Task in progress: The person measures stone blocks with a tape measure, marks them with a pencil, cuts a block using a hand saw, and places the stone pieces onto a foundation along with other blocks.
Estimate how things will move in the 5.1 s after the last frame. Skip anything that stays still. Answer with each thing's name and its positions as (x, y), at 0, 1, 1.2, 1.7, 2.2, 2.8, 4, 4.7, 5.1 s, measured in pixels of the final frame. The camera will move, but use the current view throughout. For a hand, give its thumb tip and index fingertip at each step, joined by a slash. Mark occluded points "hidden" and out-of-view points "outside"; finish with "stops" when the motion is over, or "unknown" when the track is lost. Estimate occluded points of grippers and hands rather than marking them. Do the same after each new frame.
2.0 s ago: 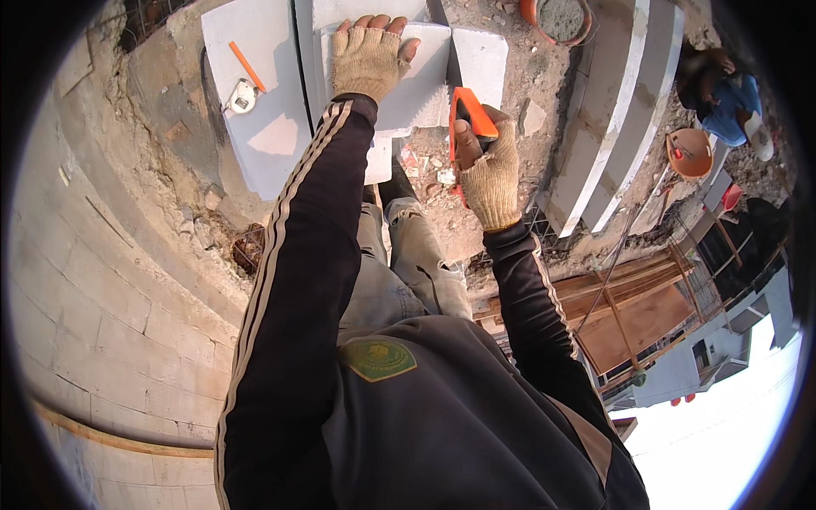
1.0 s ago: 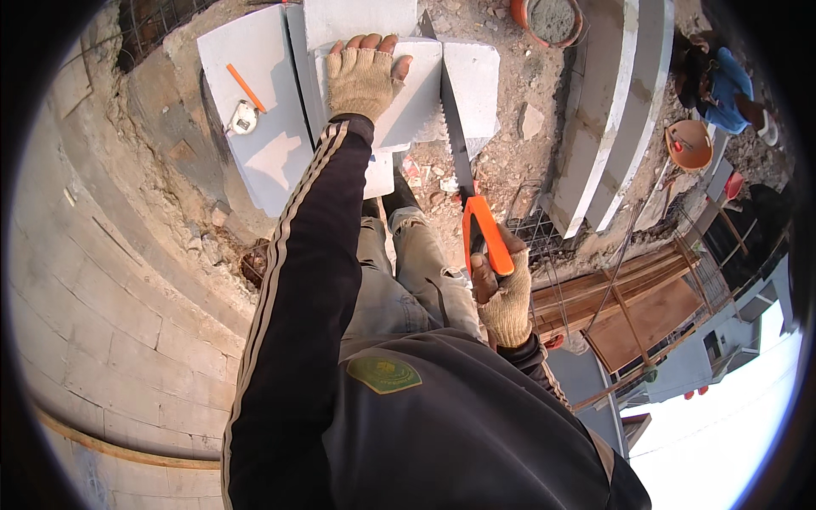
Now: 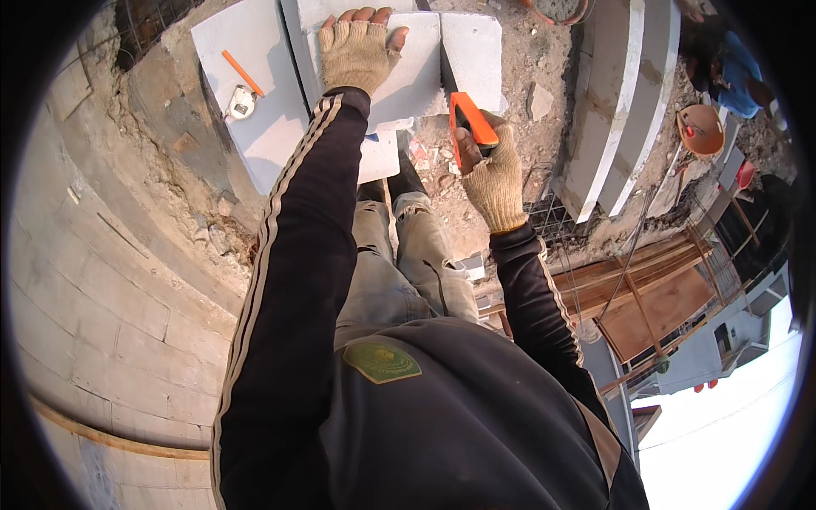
hand saw with orange handle and blue blade: (455, 94) (462, 177) (457, 115) (455, 162) (467, 212) (458, 139) (473, 154) (472, 195) (444, 159)
right hand: (453, 134)/(475, 118) (470, 236)/(485, 208) (456, 158)/(474, 139) (456, 214)/(472, 191) (464, 272)/(475, 248) (447, 177)/(463, 159) (465, 225)/(483, 208) (455, 263)/(475, 235) (436, 192)/(451, 181)

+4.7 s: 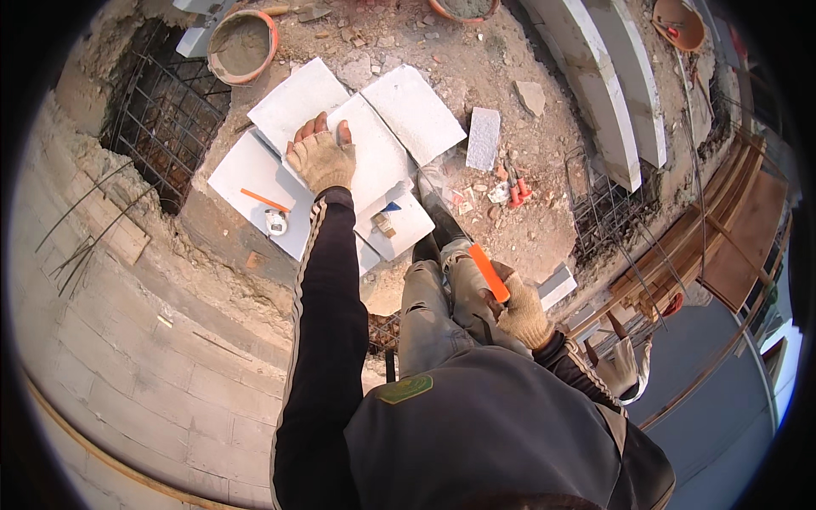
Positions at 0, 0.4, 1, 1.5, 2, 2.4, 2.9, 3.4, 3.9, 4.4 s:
hand saw with orange handle and blue blade: (459, 229) (448, 202) (454, 106) (475, 95) (529, 184) (322, 237) (304, 202) (286, 199) stops
white stone block cut to size: (358, 153) (358, 153) (358, 153) (358, 153) (358, 153) (358, 153) (358, 153) (358, 153) (358, 153) (339, 158)
left hand: (342, 120)/(322, 109) (342, 122)/(321, 111) (332, 123)/(313, 112) (340, 121)/(317, 109) (367, 165)/(356, 147) (330, 305)/(336, 263) (338, 245)/(327, 232) (316, 224)/(314, 209) (282, 179)/(293, 168) (278, 196)/(286, 176)
right hand: (483, 294)/(492, 261) (457, 234)/(469, 218) (469, 181)/(468, 153) (456, 152)/(467, 126) (514, 271)/(540, 250) (411, 301)/(384, 297) (360, 279)/(351, 271) (425, 126)/(433, 102) (455, 141)/(460, 144) (381, 97)/(367, 106)

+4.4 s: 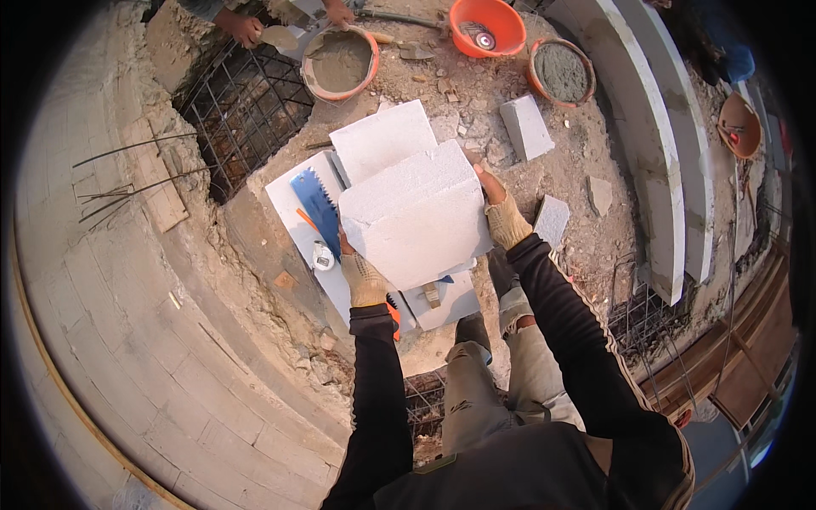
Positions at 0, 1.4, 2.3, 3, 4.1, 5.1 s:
white stone block cut to size: (416, 217) (457, 34) outside (382, 9) (375, 2) (393, 3)
left hand: (337, 234)/(350, 215) (409, 129)/(393, 115) (426, 130)/(409, 118) (432, 138)/(414, 122) (430, 134)/(412, 121) (419, 228)/(396, 203)
right hand: (476, 165)/(455, 169) (485, 60)/(504, 18) outside (418, 7)/outside outside (603, 382)/(608, 380)

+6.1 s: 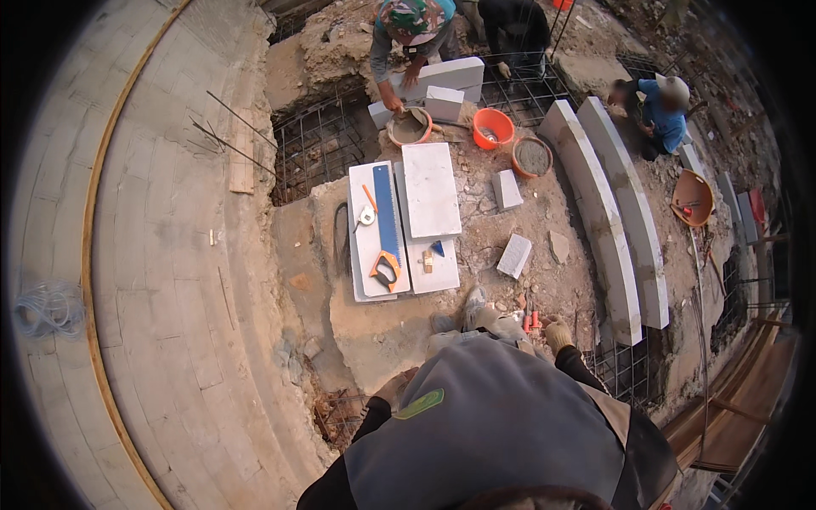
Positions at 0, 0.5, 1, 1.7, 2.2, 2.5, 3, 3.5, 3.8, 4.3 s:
left hand: (406, 372)/(413, 370) (407, 339)/(410, 336) (388, 347)/(390, 346) (388, 313)/(387, 307) (383, 334)/(378, 332) (379, 330)/(376, 327) (456, 293)/(453, 271) unknown
right hand: (543, 319)/(543, 320) (546, 304)/(546, 304) (524, 305)/(527, 307) (444, 432)/(445, 435) (475, 441)/(469, 437) (542, 422)/(543, 415) (482, 438)/(479, 439) (516, 418)/(514, 415) (483, 433)/(480, 429) (497, 423)/(495, 421)

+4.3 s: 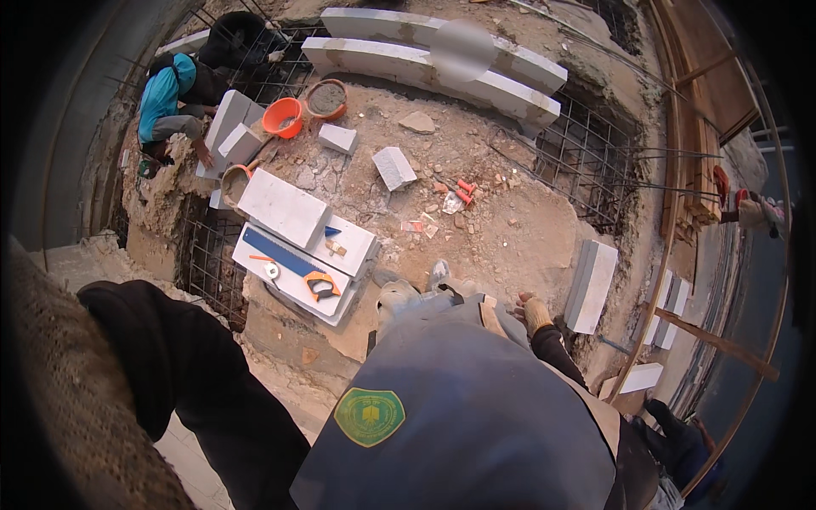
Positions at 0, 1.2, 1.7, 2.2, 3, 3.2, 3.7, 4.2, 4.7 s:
right hand: (520, 291)/(519, 291) (499, 250)/(500, 253) (450, 230)/(455, 226) (488, 268)/(493, 266) (505, 269)/(505, 274) (517, 284)/(512, 285) (503, 308)/(503, 305) (499, 328)/(497, 325) (538, 317)/(536, 316)

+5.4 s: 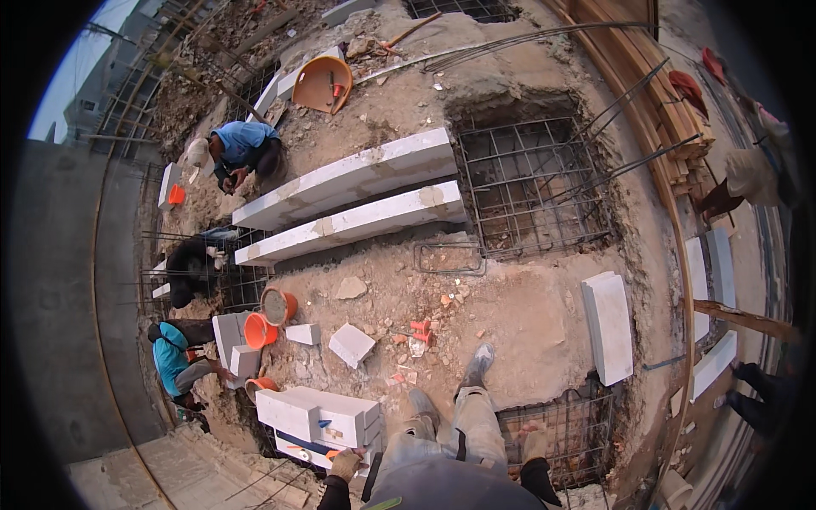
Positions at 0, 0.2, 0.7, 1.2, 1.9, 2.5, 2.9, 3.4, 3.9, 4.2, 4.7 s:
left hand: (359, 455)/(363, 453) (361, 453)/(366, 449) (380, 419)/(385, 417) (370, 418)/(371, 414) (342, 376)/(345, 377) (359, 396)/(361, 398) (366, 407)/(366, 409) (373, 414)/(374, 417) (364, 435)/(365, 433) (396, 452)/(410, 449) (413, 458)/(428, 450)
right hand: (537, 422)/(532, 424) (542, 408)/(536, 409) (562, 367)/(559, 372) (516, 401)/(517, 398) (482, 455)/(481, 457) (510, 430)/(510, 431) (529, 391)/(532, 391) (523, 436)/(527, 434) (529, 400)/(530, 394) (483, 368)/(486, 364) (464, 347)/(467, 348)

